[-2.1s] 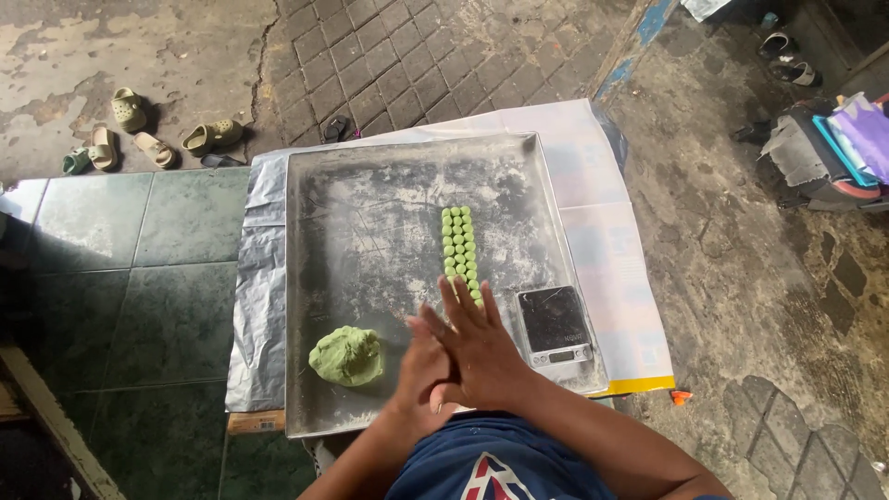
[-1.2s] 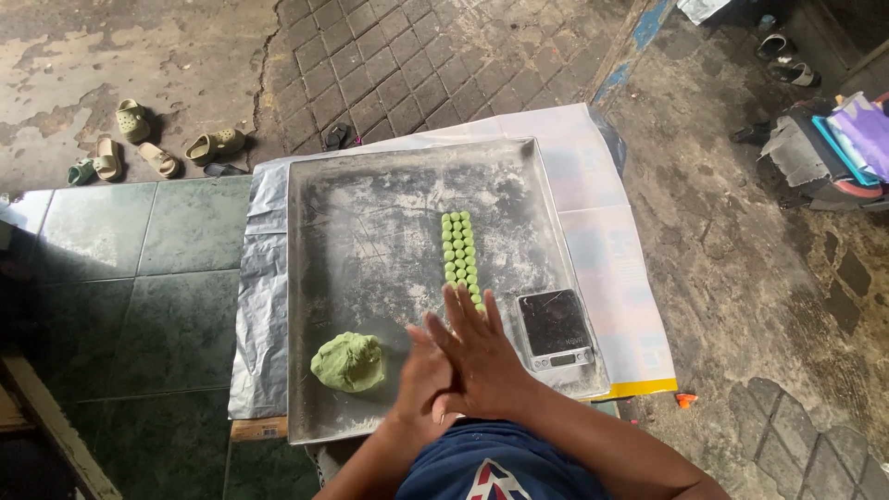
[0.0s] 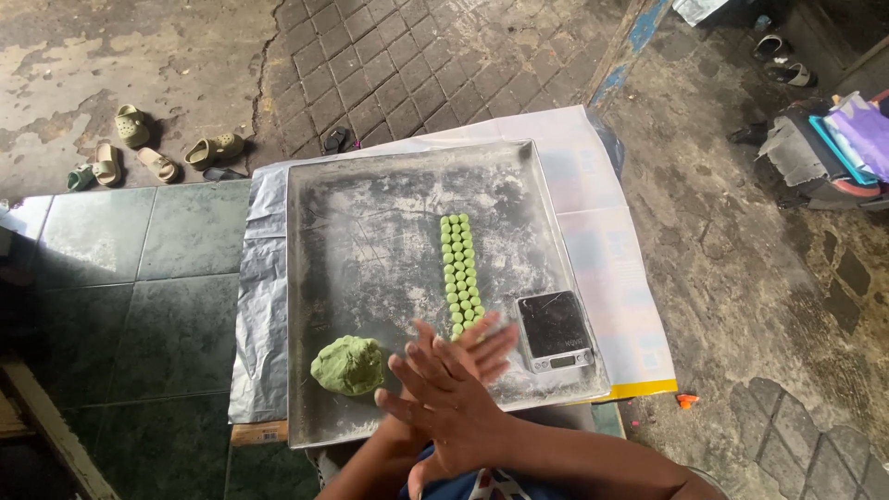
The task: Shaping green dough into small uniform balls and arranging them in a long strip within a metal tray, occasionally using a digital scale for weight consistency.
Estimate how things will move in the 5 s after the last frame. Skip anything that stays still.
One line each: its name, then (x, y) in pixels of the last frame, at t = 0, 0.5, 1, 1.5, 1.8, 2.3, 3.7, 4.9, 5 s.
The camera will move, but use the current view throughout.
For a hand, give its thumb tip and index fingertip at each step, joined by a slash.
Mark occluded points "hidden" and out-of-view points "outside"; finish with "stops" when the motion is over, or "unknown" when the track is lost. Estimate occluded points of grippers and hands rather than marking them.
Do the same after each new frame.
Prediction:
left hand: (424, 336)/(492, 313) (414, 326)/(494, 314) (418, 323)/(492, 309) (413, 323)/(483, 309) (417, 322)/(485, 304) (457, 369)/(477, 318) (417, 329)/(491, 314) (398, 319)/(473, 303) (397, 325)/(474, 307)
right hand: (416, 493)/(389, 386) (418, 493)/(384, 392) (420, 489)/(387, 387) (429, 471)/(404, 373) (430, 445)/(423, 332) (423, 412)/(424, 332) (437, 429)/(427, 322) (433, 481)/(400, 380) (440, 440)/(419, 344)

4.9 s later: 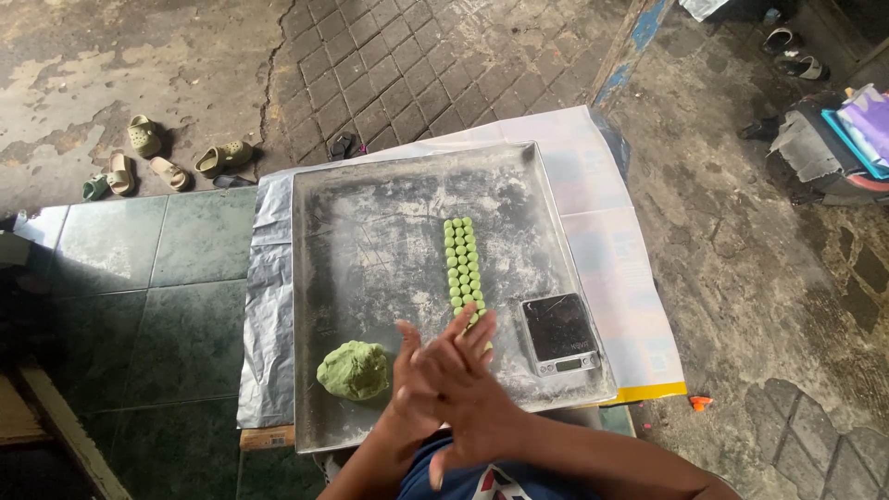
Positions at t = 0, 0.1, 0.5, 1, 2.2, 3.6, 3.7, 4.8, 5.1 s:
left hand: (402, 322)/(477, 305) (401, 329)/(477, 309) (407, 329)/(482, 305) (412, 351)/(467, 314) (424, 326)/(498, 309) (423, 331)/(488, 310) (422, 337)/(488, 309) (399, 327)/(476, 303) (425, 336)/(493, 316)
right hand: (436, 484)/(403, 384) (443, 444)/(422, 347) (432, 476)/(407, 380) (436, 468)/(407, 377) (446, 432)/(433, 325) (439, 446)/(428, 329) (429, 483)/(408, 362) (439, 479)/(409, 373) (435, 485)/(408, 366)

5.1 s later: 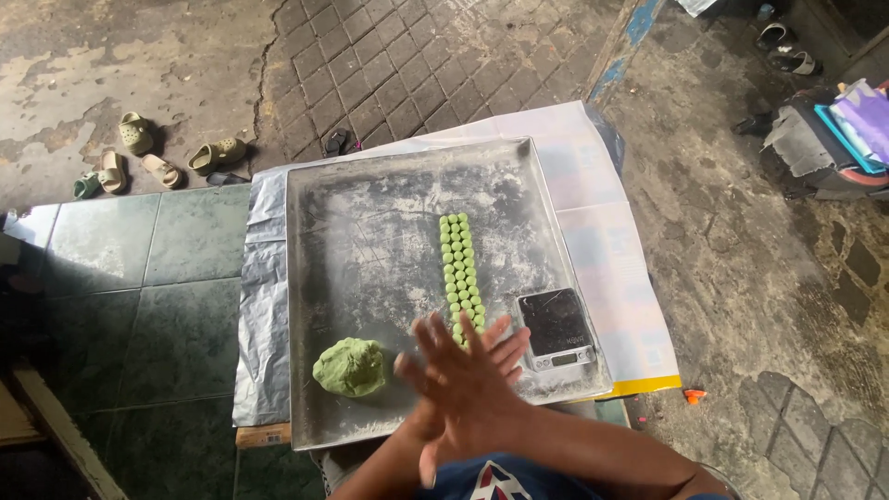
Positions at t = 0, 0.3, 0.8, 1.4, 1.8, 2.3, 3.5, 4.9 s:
small green dough ball: hidden hidden hidden hidden hidden hidden (445, 351) (424, 226)
left hand: (422, 333)/(490, 312) (418, 335)/(482, 310) (424, 382)/(448, 317) (451, 397)/(453, 321) (416, 331)/(495, 322) (456, 393)/(466, 330) (412, 307)/(475, 300) (428, 231)/(424, 219)
right hand: (433, 481)/(405, 362) (440, 435)/(424, 331) (425, 439)/(422, 352) (444, 433)/(431, 324) (446, 423)/(427, 330) (442, 430)/(426, 331) (471, 340)/(459, 283) (500, 393)/(501, 364)

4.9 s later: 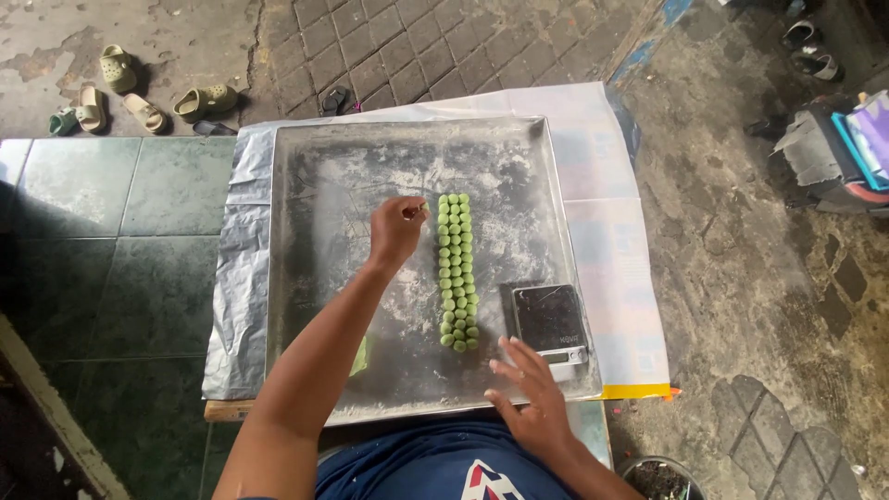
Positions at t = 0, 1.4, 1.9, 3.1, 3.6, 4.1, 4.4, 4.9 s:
small piece of green dough: hidden hidden hidden (471, 326) (458, 319) (462, 328) (460, 345) (551, 314)
left hand: (425, 212)/(422, 198) (379, 357)/(360, 321) (366, 340)/(358, 329) (383, 329)/(379, 299) (461, 319)/(461, 301) (462, 328)/(455, 316) (450, 338)/(449, 327) (349, 321)/(348, 318)
right hand: (486, 391)/(491, 362) (402, 363)/(398, 336) (367, 332)/(362, 321) (473, 323)/(479, 310) (465, 318)/(471, 308) (456, 329)/(459, 318) (462, 352)/(465, 344) (556, 314)/(552, 308)

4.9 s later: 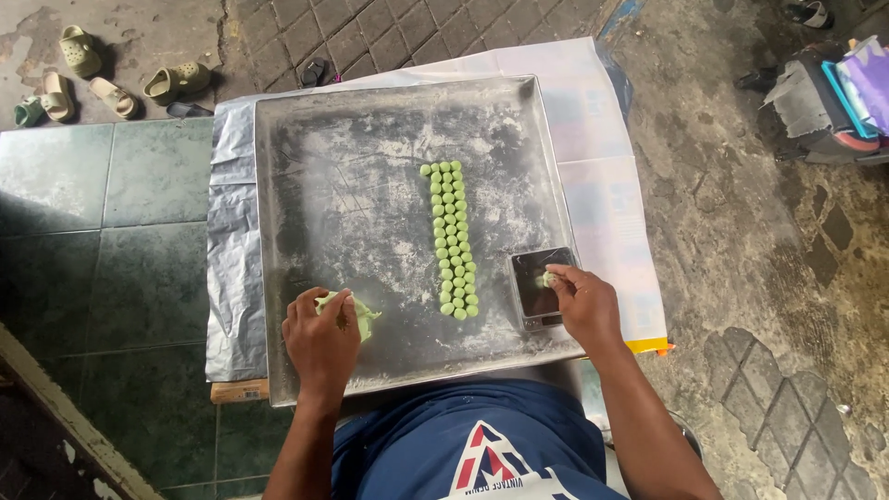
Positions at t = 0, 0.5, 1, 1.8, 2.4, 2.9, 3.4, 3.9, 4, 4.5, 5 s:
small piece of green dough: (547, 279) (544, 280) (514, 296) (487, 330) (546, 288) (545, 287) (439, 340) hidden hidden hidden hidden
left hand: (347, 298)/(346, 295) (352, 301)/(352, 299) (464, 321)/(459, 306) (482, 334)/(481, 333) (350, 310)/(347, 307) (341, 327)/(349, 314) (427, 302)/(449, 285) (406, 281)/(464, 262) (380, 275)/(458, 251) (406, 268)/(481, 251) (393, 283)/(458, 263)
right hand: (552, 279)/(548, 273) (553, 273)/(559, 271) (523, 295)/(517, 289) (486, 331)/(489, 325) (543, 289)/(545, 282) (546, 288)/(548, 281) (446, 338)/(446, 333) (398, 420)/(370, 327) (411, 439)/(379, 336) (431, 417)/(402, 315) (430, 381)/(408, 276)

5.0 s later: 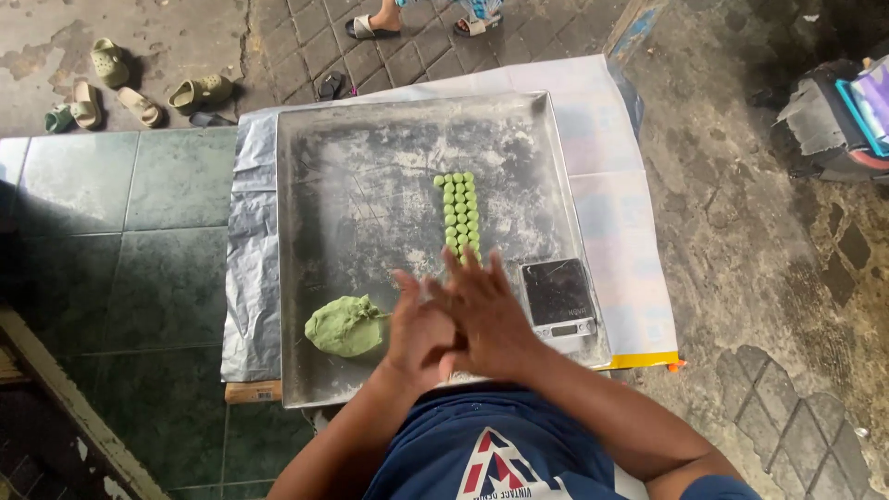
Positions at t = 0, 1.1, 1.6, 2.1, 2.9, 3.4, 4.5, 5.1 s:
left hand: (405, 287)/(469, 269) (418, 357)/(445, 272) (412, 280)/(502, 268) (455, 294)/(509, 273) (417, 280)/(505, 272) (427, 339)/(484, 283) (407, 282)/(483, 261) (428, 365)/(453, 306)
right hand: (440, 383)/(421, 280) (422, 418)/(404, 300) (419, 428)/(402, 310) (412, 436)/(389, 328) (440, 399)/(441, 284) (426, 386)/(446, 289) (432, 450)/(405, 338) (438, 401)/(424, 300)

